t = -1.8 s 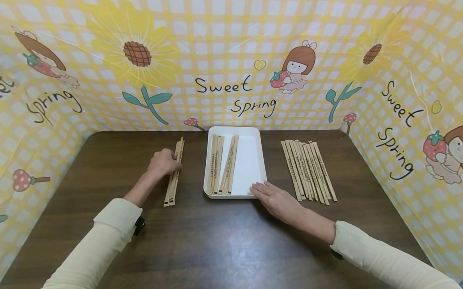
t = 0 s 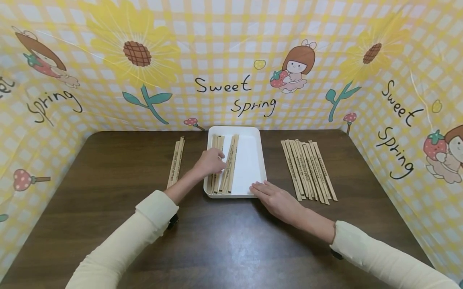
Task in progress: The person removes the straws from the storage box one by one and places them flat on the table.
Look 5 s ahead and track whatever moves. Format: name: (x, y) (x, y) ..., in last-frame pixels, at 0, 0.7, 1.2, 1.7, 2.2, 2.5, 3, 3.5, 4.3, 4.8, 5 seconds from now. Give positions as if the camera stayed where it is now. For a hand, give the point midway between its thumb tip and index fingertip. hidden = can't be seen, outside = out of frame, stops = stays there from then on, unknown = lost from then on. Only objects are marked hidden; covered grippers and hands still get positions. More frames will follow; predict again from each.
paper-wrapped straw: (229, 164) (231, 164) (232, 164) (235, 164) (232, 163) (228, 163) (223, 159) (208, 160) (177, 163) (171, 164) (169, 166)
left hand: (217, 161) (222, 167) (223, 167) (228, 167) (228, 168) (224, 165) (212, 160) (201, 156) (175, 158) (167, 163) (165, 166)

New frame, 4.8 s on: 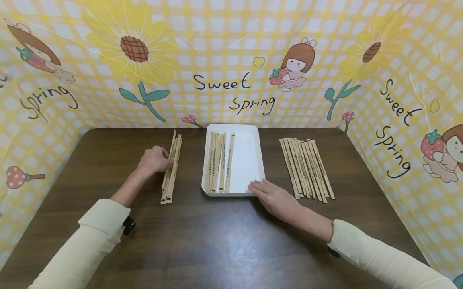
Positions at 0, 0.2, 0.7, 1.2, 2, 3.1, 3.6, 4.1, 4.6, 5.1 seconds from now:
paper-wrapped straw: (230, 162) (230, 162) (230, 162) (230, 162) (230, 162) (232, 163) (233, 163) (232, 157) (219, 154) (201, 157)
left hand: (164, 161) (163, 164) (163, 165) (182, 151) (216, 149) (226, 162) (228, 161) (226, 156) (214, 147) (194, 148)

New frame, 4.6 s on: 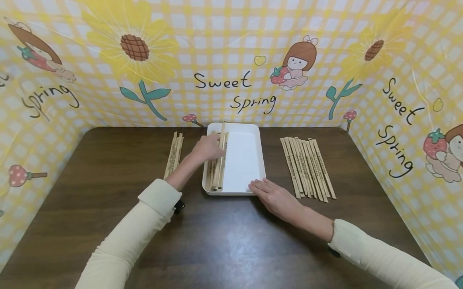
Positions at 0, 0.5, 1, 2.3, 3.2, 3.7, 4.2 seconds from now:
paper-wrapped straw: (219, 153) (201, 156) (181, 158) (171, 162) stops
left hand: (214, 146) (195, 147) (175, 149) (172, 150) (207, 147) (216, 154) (218, 163)

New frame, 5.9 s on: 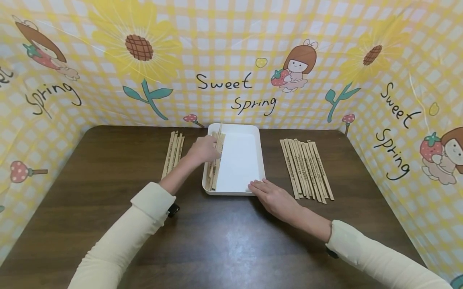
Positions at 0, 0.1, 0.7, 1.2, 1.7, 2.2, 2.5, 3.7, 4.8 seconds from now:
paper-wrapped straw: (216, 153) (211, 153) (184, 154) (166, 157) stops
left hand: (210, 150) (207, 147) (179, 152) (163, 156) (158, 158) (160, 159) (160, 160) (207, 147) (215, 160)

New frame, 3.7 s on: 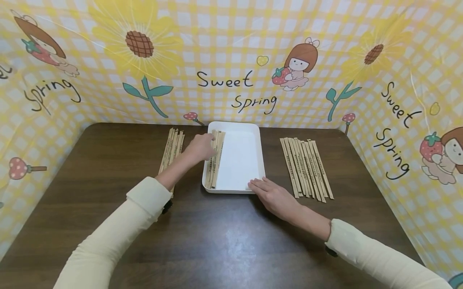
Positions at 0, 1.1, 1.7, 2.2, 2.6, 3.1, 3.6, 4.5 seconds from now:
paper-wrapped straw: (219, 160) (219, 160) (222, 161) (224, 157) (220, 156) (209, 156) (193, 156) (162, 157)
left hand: (208, 145) (215, 158) (217, 160) (215, 159) (214, 153) (204, 152) (187, 149) (159, 150)

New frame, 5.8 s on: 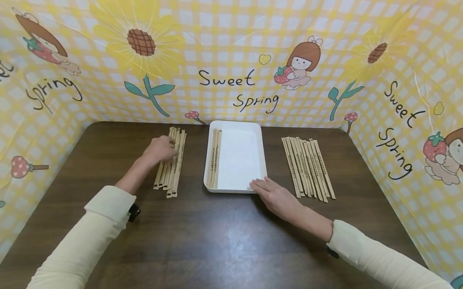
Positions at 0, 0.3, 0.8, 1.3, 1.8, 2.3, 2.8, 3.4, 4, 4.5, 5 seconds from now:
paper-wrapped straw: (218, 159) (218, 159) (218, 159) (218, 159) (218, 159) (218, 159) (218, 159) (223, 161) (226, 159) (218, 153) (198, 152)
left hand: (169, 147) (181, 145) (200, 144) (210, 152) (213, 156) (215, 156) (216, 158) (215, 159) (218, 159) (212, 143) (193, 145)

